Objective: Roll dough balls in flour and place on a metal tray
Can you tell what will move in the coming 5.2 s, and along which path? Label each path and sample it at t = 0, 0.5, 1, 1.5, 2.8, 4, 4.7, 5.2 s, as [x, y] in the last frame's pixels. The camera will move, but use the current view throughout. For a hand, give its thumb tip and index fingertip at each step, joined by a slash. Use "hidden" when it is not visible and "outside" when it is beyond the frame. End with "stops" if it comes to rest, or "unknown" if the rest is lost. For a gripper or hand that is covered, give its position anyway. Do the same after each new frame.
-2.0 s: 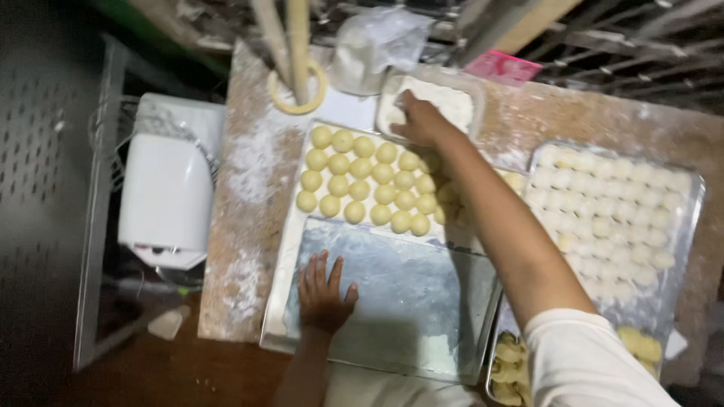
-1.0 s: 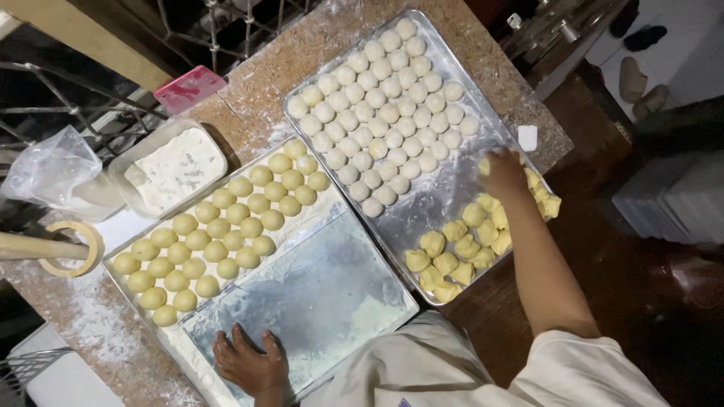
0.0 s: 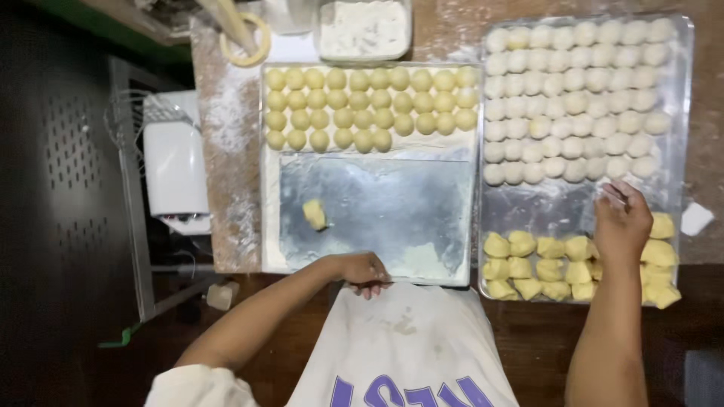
dough ball: [315, 214] [316, 209] [323, 205] hidden [326, 200] hidden hidden hidden
dough ball: [662, 225] [656, 222] [548, 201] hidden [407, 215] hidden hidden hidden
left hand: [392, 285]/[385, 297] [321, 220]/[317, 205] [325, 219]/[323, 202] [362, 213]/[353, 185] [352, 227]/[341, 199] [333, 205]/[330, 202] [320, 217]/[324, 227] [346, 191]/[343, 192]
right hand: [604, 202]/[615, 189] [648, 231]/[679, 226] [550, 224]/[570, 204] [391, 202]/[399, 189] [394, 226]/[407, 210] [419, 212]/[423, 212] [414, 232]/[416, 230] [401, 207]/[407, 206]

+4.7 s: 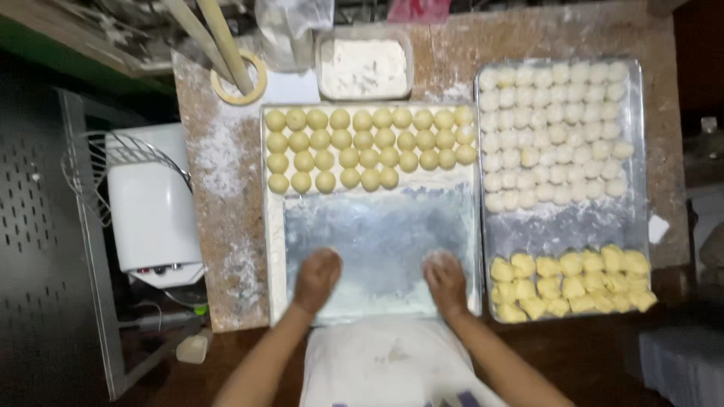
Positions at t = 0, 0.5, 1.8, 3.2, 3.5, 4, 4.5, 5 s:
dough ball: hidden hidden hidden [426, 249] [426, 249] [418, 249] [410, 250] [409, 259]
left hand: [335, 264]/[338, 273] [357, 234]/[354, 235] [344, 264]/[328, 240] [384, 281]/[386, 279] [352, 287]/[312, 249] [353, 285]/[329, 248] [367, 274]/[361, 258] [367, 273]/[358, 255]
right hand: [427, 270]/[430, 268] [411, 246]/[418, 244] [413, 277]/[415, 272] [424, 281]/[442, 254] [416, 269]/[440, 248] [396, 252]/[397, 250] [404, 264]/[409, 246] [407, 270]/[407, 258]

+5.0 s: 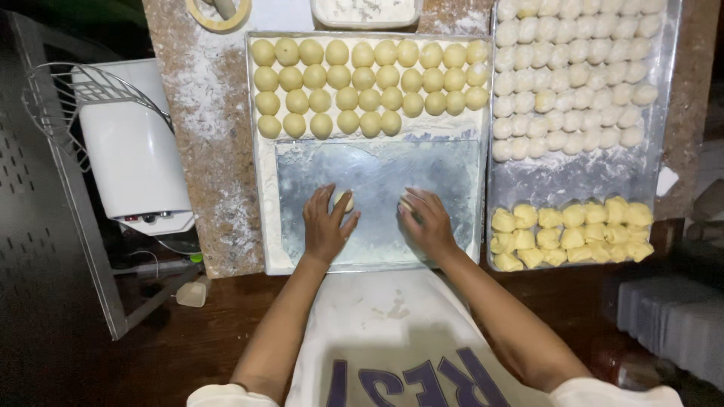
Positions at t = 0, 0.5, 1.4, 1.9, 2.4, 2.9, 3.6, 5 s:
dough ball: [344, 201] [344, 204] [344, 204] [344, 204] [344, 204] [344, 204] [344, 204] [401, 69]
dough ball: [405, 203] [408, 147] outside outside outside [327, 5] [537, 49] hidden
left hand: [359, 218]/[350, 200] [361, 219]/[328, 184] [362, 222]/[328, 190] [358, 220]/[325, 187] [359, 221]/[324, 189] [364, 217]/[331, 188] [368, 215]/[336, 186] [357, 199]/[318, 180]
right hand: [402, 215]/[403, 202] [406, 166]/[407, 145] [346, 13]/[340, 1] [336, 16]/outside [323, 21]/[336, 2] [328, 33]/outside [517, 62]/[530, 42] [401, 85]/[391, 64]

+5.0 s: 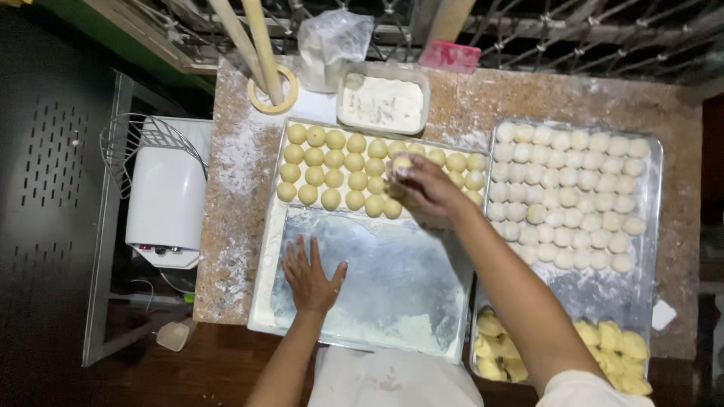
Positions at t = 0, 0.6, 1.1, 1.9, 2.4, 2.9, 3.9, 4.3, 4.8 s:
dough ball: [400, 166] [355, 110] [384, 129] [440, 166] [511, 271] stops
dough ball: hidden hidden hidden [538, 329] [538, 329] [507, 313] [359, 277] hidden hidden
dough ball: hidden hidden hidden [514, 322] [514, 322] [514, 322] [421, 291] hidden hidden
left hand: [346, 269]/[315, 245] [339, 262]/[315, 242] [344, 267]/[320, 245] [344, 268]/[320, 244] [348, 273]/[325, 248] [346, 273]/[326, 253] [355, 295]/[358, 278] [369, 270]/[372, 251] [337, 295]/[339, 288]
right hand: [396, 179]/[393, 161] [356, 107]/[353, 100] [369, 124]/[369, 102] [433, 164]/[440, 149] [497, 281]/[512, 272] [511, 333]/[513, 308] [429, 302]/[426, 286] [398, 271]/[397, 260] [419, 307]/[420, 300]

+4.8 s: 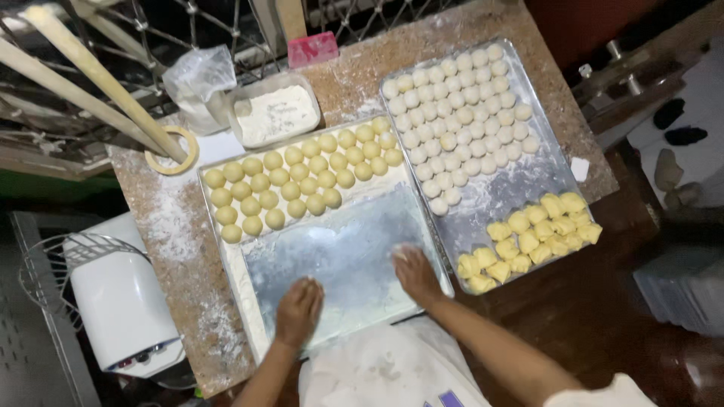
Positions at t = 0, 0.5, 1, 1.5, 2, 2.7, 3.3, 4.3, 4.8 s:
dough ball: hidden hidden hidden hidden hidden hidden hidden [366, 257] [351, 247]
left hand: [324, 298]/[322, 291] [341, 272]/[339, 268] [321, 297]/[318, 297] [329, 261]/[325, 262] [343, 294]/[338, 296] [329, 264]/[323, 266] [317, 288]/[313, 286] [294, 281]/[290, 270] [295, 281]/[289, 269]
right hand: [398, 271]/[396, 264] [357, 268]/[358, 265] [393, 276]/[395, 274] [369, 254]/[367, 248] [374, 283]/[377, 279] [371, 268]/[371, 261] [390, 257]/[391, 251] [368, 272]/[372, 255] [357, 260]/[358, 243]

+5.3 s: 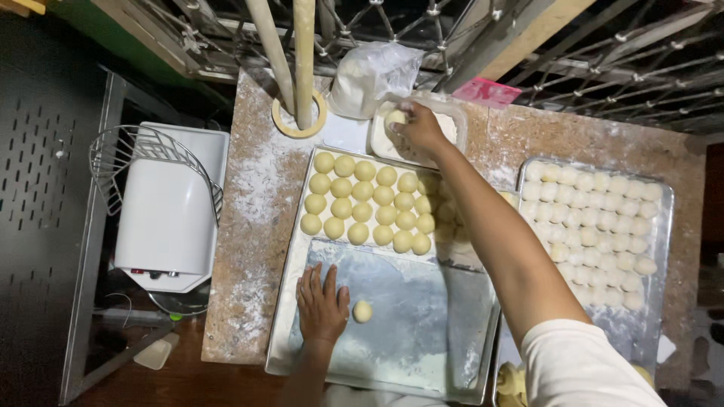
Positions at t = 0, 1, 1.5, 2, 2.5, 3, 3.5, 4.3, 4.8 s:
dough ball: [362, 311] [362, 311] [362, 311] [362, 311] [362, 311] [362, 311] [372, 324] [426, 150] [421, 143]
dough ball: [396, 120] [387, 134] [407, 140] [597, 313] [556, 309] [545, 309] [545, 309] [545, 309] hidden
left hand: [345, 293]/[334, 273] [349, 292]/[337, 272] [355, 293]/[343, 272] [358, 295]/[343, 274] [355, 296]/[341, 276] [340, 292]/[335, 273] stops
right hand: [392, 131]/[398, 114] [387, 151]/[383, 138] [402, 160]/[404, 148] [586, 315]/[603, 307] [551, 315]/[567, 313] [469, 304]/[470, 294] [368, 349]/[363, 329] [427, 160]/[427, 151] [421, 169]/[424, 150]

